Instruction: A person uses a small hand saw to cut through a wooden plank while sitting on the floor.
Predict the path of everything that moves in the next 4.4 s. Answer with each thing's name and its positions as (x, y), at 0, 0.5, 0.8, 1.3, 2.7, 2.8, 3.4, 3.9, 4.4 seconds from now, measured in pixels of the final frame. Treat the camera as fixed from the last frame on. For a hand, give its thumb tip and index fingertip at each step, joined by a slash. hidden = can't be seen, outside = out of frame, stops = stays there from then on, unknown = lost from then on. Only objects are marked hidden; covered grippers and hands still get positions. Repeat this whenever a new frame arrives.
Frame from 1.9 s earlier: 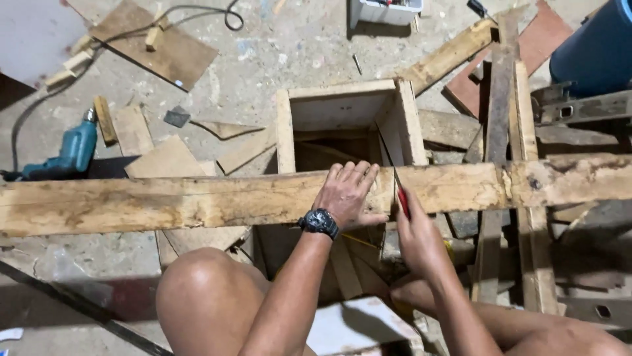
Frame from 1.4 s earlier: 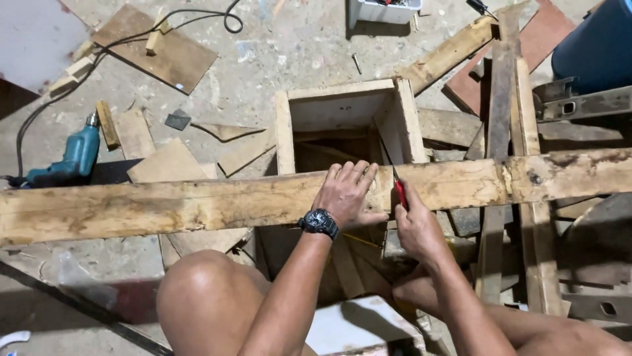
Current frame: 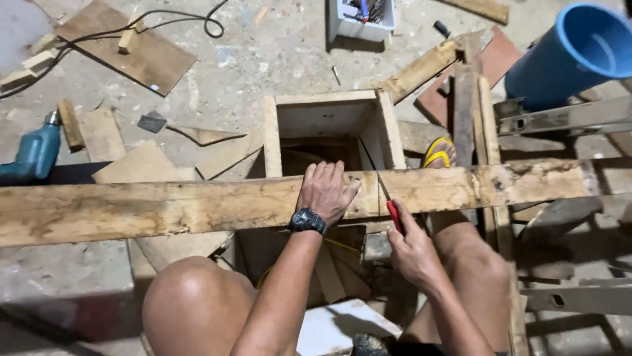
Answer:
small hand saw with red and black handle: (385, 192) (389, 198) (390, 211) (390, 205) (376, 182) (376, 181) (374, 182) (403, 244) (379, 207)
left hand: (362, 183)/(341, 168) (351, 172)/(337, 180) (349, 171)/(334, 178) (347, 175)/(333, 181) (349, 176)/(333, 183) (349, 175)/(333, 184) (344, 173)/(335, 182) (341, 173)/(332, 184) (341, 175)/(328, 183)
right hand: (387, 230)/(390, 196) (396, 244)/(398, 213) (401, 255)/(403, 224) (399, 249)/(399, 219) (377, 216)/(380, 189) (378, 216)/(381, 187) (380, 215)/(382, 189) (411, 299)/(417, 264) (385, 250)/(387, 218)

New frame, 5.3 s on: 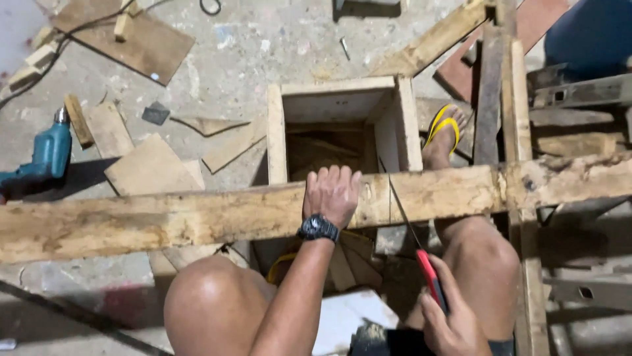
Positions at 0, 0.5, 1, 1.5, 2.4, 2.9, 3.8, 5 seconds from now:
small hand saw with red and black handle: (415, 239) (413, 234) (390, 192) (388, 179) (410, 233) (386, 181) (414, 237) (402, 215)
right hand: (425, 297)/(435, 259) (421, 292)/(425, 253) (399, 235)/(399, 201) (391, 222)/(393, 188) (421, 294)/(423, 254) (387, 228)/(391, 195) (428, 304)/(436, 266) (411, 262)/(412, 225)

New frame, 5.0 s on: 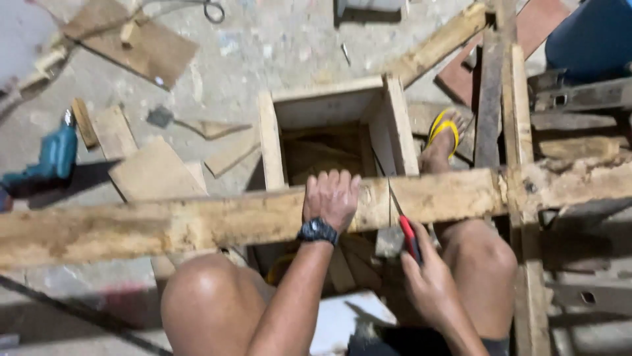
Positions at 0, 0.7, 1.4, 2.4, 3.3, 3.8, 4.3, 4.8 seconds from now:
small hand saw with red and black handle: (399, 210) (403, 202) (408, 227) (390, 192) (392, 195) (390, 185) (408, 227) (418, 247)
right hand: (408, 256)/(409, 220) (411, 258)/(419, 223) (415, 287)/(423, 246) (400, 239)/(403, 205) (397, 242)/(401, 207) (400, 228)/(399, 193) (418, 278)/(423, 241) (426, 303)/(433, 263)

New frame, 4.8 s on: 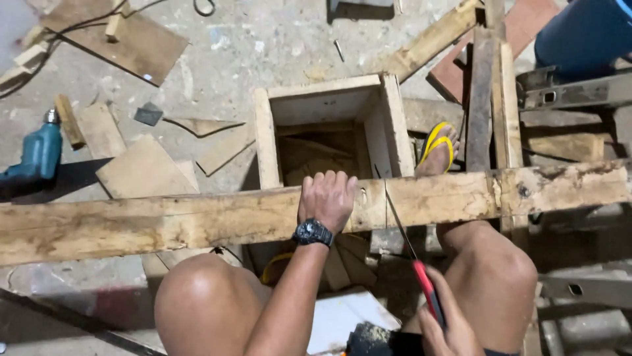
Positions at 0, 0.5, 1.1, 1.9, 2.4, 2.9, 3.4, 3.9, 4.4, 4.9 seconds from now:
small hand saw with red and black handle: (412, 250) (390, 201) (387, 191) (388, 201) (393, 204) (415, 254) (393, 214) (384, 184) (407, 235) (414, 251)
right hand: (421, 306)/(427, 265) (399, 253)/(398, 215) (392, 237)/(400, 203) (392, 240)/(396, 206) (403, 252)/(404, 219) (427, 313)/(434, 273) (402, 262)/(406, 225) (392, 226)/(394, 195) (416, 286)/(423, 248) (425, 307)/(430, 267)

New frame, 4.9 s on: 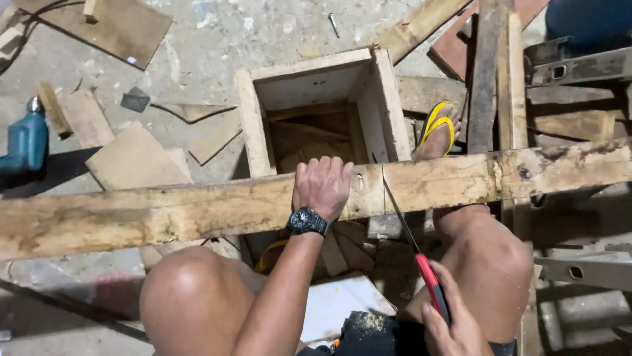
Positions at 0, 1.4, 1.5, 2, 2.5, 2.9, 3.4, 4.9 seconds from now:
small hand saw with red and black handle: (414, 243) (416, 240) (399, 206) (418, 252) (390, 194) (398, 203) (395, 191) (424, 242)
left hand: (347, 160)/(337, 174) (348, 165)/(338, 180) (349, 167)/(339, 181) (350, 168)/(339, 181) (348, 168)/(338, 180) (350, 174)/(342, 181) (381, 219)/(365, 171) (373, 221)/(358, 165)
right hand: (424, 300)/(430, 259) (428, 297)/(434, 259) (408, 254)/(415, 218) (430, 315)/(439, 272) (400, 243)/(402, 206) (408, 254)/(412, 218) (400, 235)/(406, 197) (437, 299)/(441, 260)

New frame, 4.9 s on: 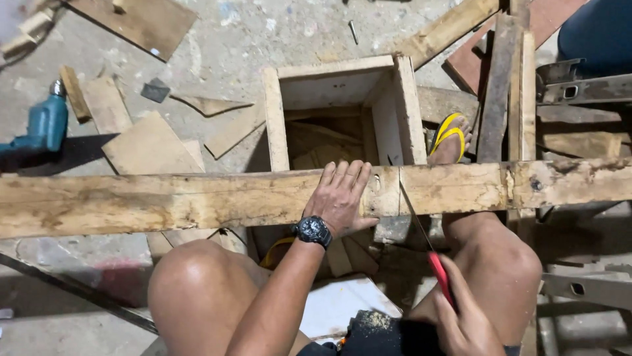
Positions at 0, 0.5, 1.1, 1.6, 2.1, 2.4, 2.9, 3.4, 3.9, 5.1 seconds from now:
small hand saw with red and black handle: (428, 242) (402, 182) (399, 178) (408, 199) (430, 246) (399, 177) (424, 230) (415, 219) (401, 179) (401, 185)
right hand: (439, 300)/(445, 261) (410, 227)/(412, 194) (401, 212)/(403, 181) (418, 241)/(420, 208) (439, 300)/(443, 261) (403, 220)/(406, 188) (430, 278)/(438, 242) (424, 268)/(431, 231) (402, 220)/(405, 187) (406, 226)/(409, 193)

